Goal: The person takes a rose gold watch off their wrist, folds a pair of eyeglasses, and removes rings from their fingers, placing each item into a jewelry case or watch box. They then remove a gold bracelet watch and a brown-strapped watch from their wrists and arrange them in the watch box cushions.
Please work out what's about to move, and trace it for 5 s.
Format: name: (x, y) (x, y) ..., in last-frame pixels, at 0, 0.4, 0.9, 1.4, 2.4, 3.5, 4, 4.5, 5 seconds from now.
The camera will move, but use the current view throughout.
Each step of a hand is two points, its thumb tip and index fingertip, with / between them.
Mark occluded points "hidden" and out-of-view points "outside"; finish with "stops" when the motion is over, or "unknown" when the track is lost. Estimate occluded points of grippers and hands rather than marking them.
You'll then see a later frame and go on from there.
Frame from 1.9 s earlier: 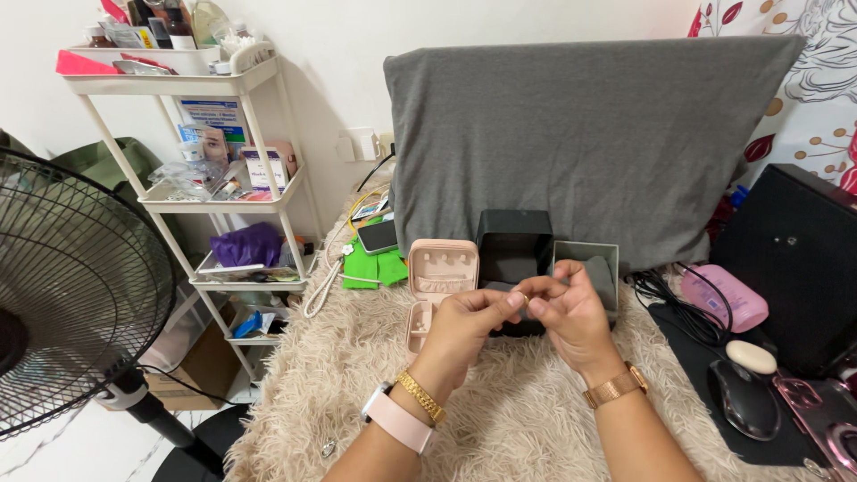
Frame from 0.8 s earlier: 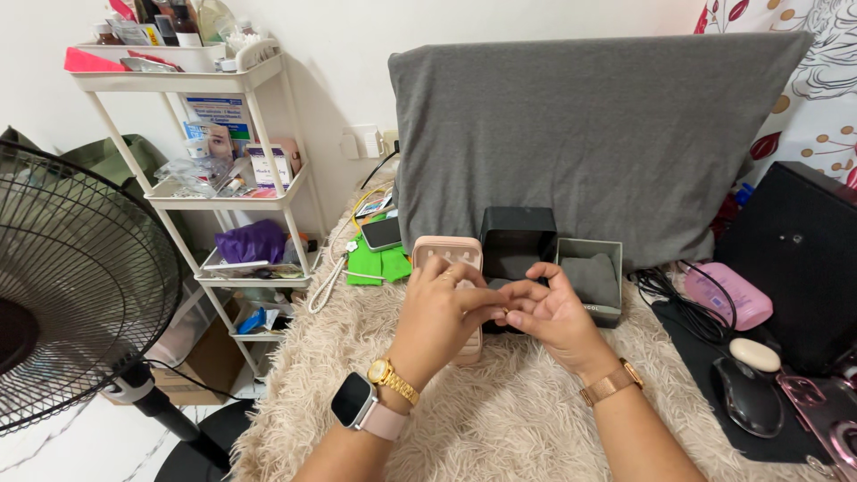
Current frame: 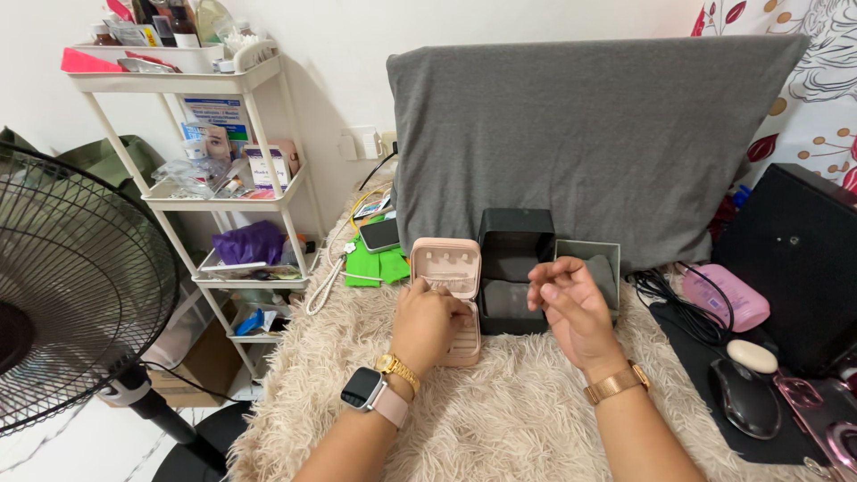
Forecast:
gold ring with stone: hidden hidden hidden hidden hidden (525, 334) (496, 333) (465, 334) (462, 338)
gold bracelet watch: (390, 364) (390, 369) (390, 371) (401, 379) (415, 426) (393, 429) (381, 434) (381, 409) (387, 406)
left hand: (464, 317)/(467, 315) (460, 322)/(464, 321) (462, 325)/(464, 324) (511, 325)/(510, 258) (538, 437)/(598, 398) (512, 334)/(514, 318) (487, 336)/(485, 322) (458, 337)/(456, 328) (456, 341)/(454, 333)
right hand: (550, 289)/(555, 269) (559, 285)/(564, 268) (560, 284)/(565, 268) (562, 278)/(558, 256) (533, 365)/(514, 336) (531, 346)/(530, 323) (507, 343)/(507, 322) (476, 341)/(478, 330) (472, 343)/(472, 335)

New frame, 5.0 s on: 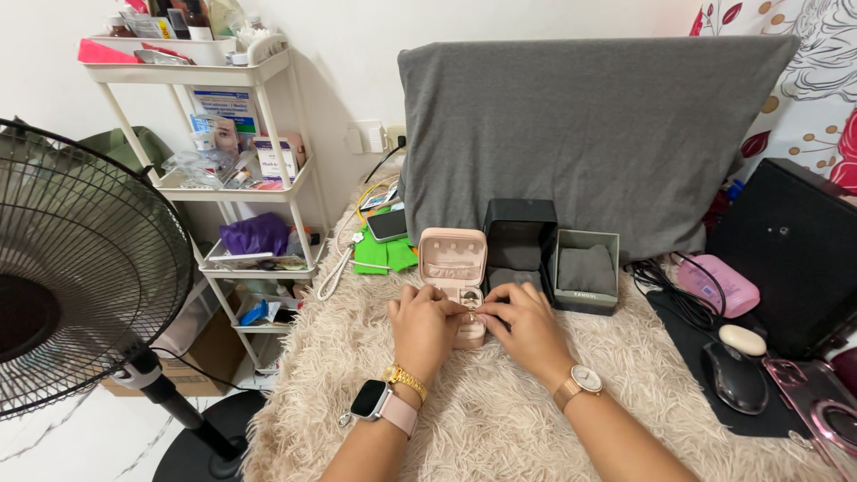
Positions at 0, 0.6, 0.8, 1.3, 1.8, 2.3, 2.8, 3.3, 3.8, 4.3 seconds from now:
gold bracelet watch: (402, 378) (403, 383) (403, 385) (404, 390) (401, 384) (406, 363) (409, 350) (382, 328) (390, 324) (385, 329)
left hand: (467, 317)/(464, 310) (466, 324)/(466, 318) (468, 327)/(466, 319) (473, 330)/(466, 315) (463, 320)/(463, 314) (462, 318)/(464, 316) (467, 315)/(460, 309) (441, 266)/(443, 255) (427, 261)/(434, 228) (423, 265)/(429, 229)
right hand: (483, 318)/(482, 312) (483, 322)/(481, 315) (484, 322)/(483, 316) (480, 323)/(481, 316) (480, 320)/(484, 317) (484, 322)/(483, 315) (484, 322)/(483, 315) (479, 317)/(470, 311) (476, 318)/(468, 315) (484, 302)/(475, 293)

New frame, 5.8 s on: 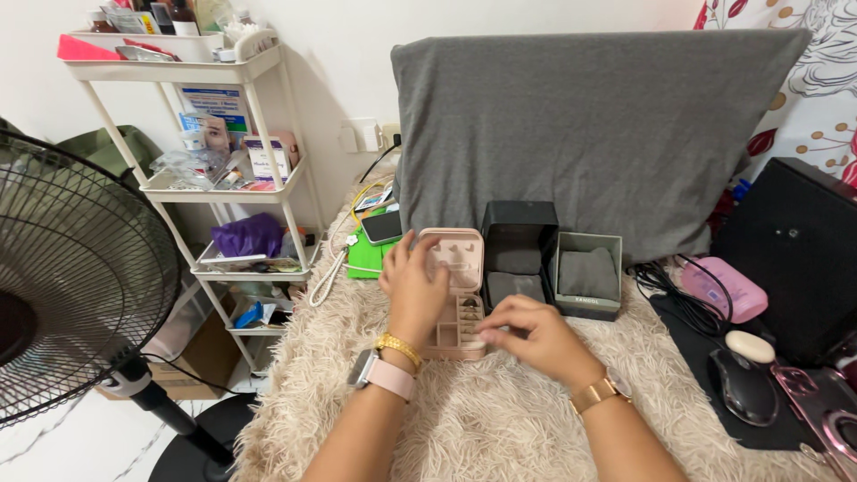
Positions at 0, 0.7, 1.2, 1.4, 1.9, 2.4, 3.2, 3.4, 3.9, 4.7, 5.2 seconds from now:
pink jewelry case: (455, 295) (439, 275) stops
gold bracelet watch: (398, 347) (487, 284) (498, 286) (512, 286) (502, 292) (491, 280) (485, 280) (481, 282) (478, 284) (482, 294) (480, 285)
left hand: (446, 264)/(439, 234) (485, 163)/(489, 144) (514, 170)/(520, 158) (576, 198)/(591, 186) (573, 212)/(582, 201) (502, 165)/(505, 150) (505, 197)/(503, 187) (505, 204)/(503, 196) (503, 204)/(509, 210) (498, 188)/(503, 192) (489, 174)/(487, 165)
right hand: (486, 338)/(481, 331) (521, 305)/(512, 326) (525, 311)/(505, 322) (530, 310)/(511, 325) (517, 323)/(509, 331) (517, 303)/(512, 308) (519, 301)/(514, 274) (525, 305)/(505, 280) (519, 312)/(497, 287) (505, 301)/(506, 299) (513, 309)/(508, 334)

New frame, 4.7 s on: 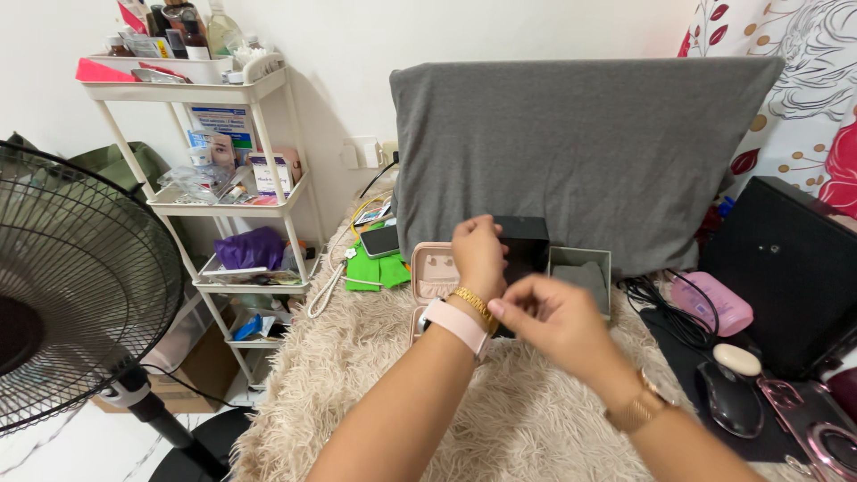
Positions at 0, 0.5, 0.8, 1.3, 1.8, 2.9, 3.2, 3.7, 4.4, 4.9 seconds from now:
gold bracelet watch: (474, 304) (472, 296) (477, 294) (485, 290) (473, 298) (534, 323) (526, 300) (519, 264) (504, 268) (502, 264)
left hand: (490, 203)/(494, 207) (480, 190)/(478, 181) (493, 193)/(491, 183) (497, 183)/(494, 177) (471, 189)/(471, 183) (538, 309)/(563, 307) (527, 293)/(544, 266) (506, 265)/(532, 224) (475, 271)/(516, 229) (493, 277)/(522, 243)
right hand: (495, 311)/(497, 309) (504, 319)/(499, 343) (502, 315)/(503, 337) (508, 315)/(511, 331) (512, 321)/(505, 330) (576, 245)/(569, 230) (556, 258)/(551, 245) (527, 300)/(522, 279) (519, 295)/(510, 287) (517, 311)/(513, 265)

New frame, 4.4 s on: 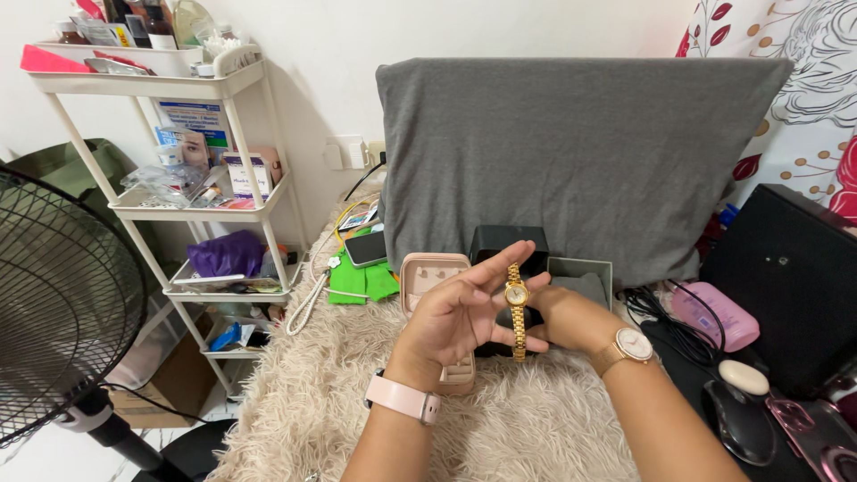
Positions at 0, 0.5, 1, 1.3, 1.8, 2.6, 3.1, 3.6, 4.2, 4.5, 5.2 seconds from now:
gold bracelet watch: (516, 295) (511, 288) (545, 295) (551, 310) (542, 317) (544, 290) (513, 291) (505, 294) (509, 292) (494, 289) (490, 289)
gray watch cushion: hidden (518, 316) (520, 323) (525, 330) (525, 346) (534, 306) (514, 291) (507, 292) (507, 294) (495, 288) (486, 284)
left hand: (483, 299)/(527, 248) (501, 302)/(534, 264) (530, 296)/(572, 266) (519, 289)/(564, 272) (508, 273)/(543, 279) (524, 287)/(512, 254) (508, 305)/(497, 270) (492, 290)/(496, 284) (510, 315)/(502, 286) (496, 293)/(494, 293) (493, 294)/(473, 261)
right hand: (524, 316)/(512, 305) (522, 334)/(517, 281) (545, 318)/(537, 261) (560, 338)/(549, 275) (556, 347)/(544, 293) (564, 280)/(549, 266) (563, 281)/(544, 267) (513, 330)/(512, 320) (515, 317)/(510, 323) (513, 324)/(510, 316) (523, 319)/(513, 298)

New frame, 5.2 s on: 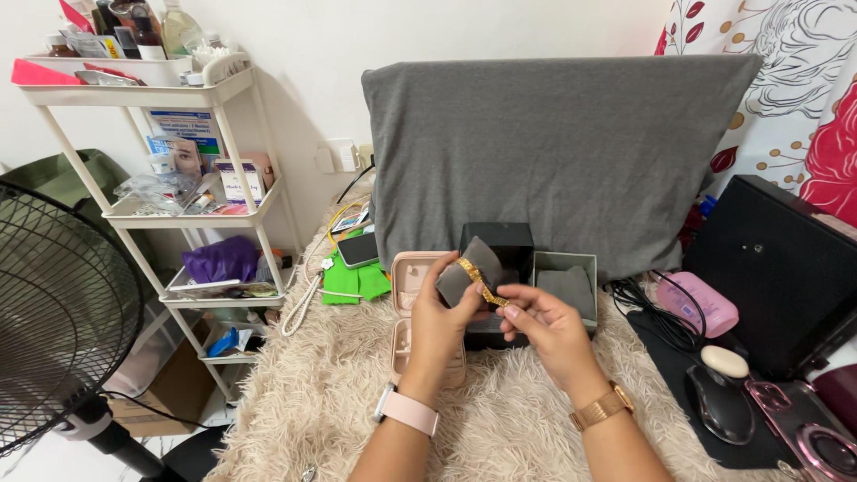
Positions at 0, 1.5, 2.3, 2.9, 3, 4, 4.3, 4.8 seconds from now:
gold bracelet watch: (478, 281) (500, 284) (499, 282) (492, 287) (493, 287) (495, 292) (497, 278) (493, 285)
gray watch cushion: (470, 274) (498, 286) (491, 287) (487, 289) (489, 291) (493, 292) (486, 282) (489, 284)
left hand: (480, 285)/(461, 256) (502, 310)/(484, 268) (493, 305)/(488, 270) (479, 288)/(482, 279) (486, 291)/(486, 279) (492, 297)/(491, 289) (465, 285)/(478, 266) (463, 276)/(468, 270)
right hand: (510, 310)/(500, 290) (512, 303)/(532, 294) (512, 301)/(509, 285) (508, 302)/(507, 294) (508, 302)/(509, 292) (506, 305)/(518, 296) (525, 293)/(522, 284) (528, 297)/(527, 274)

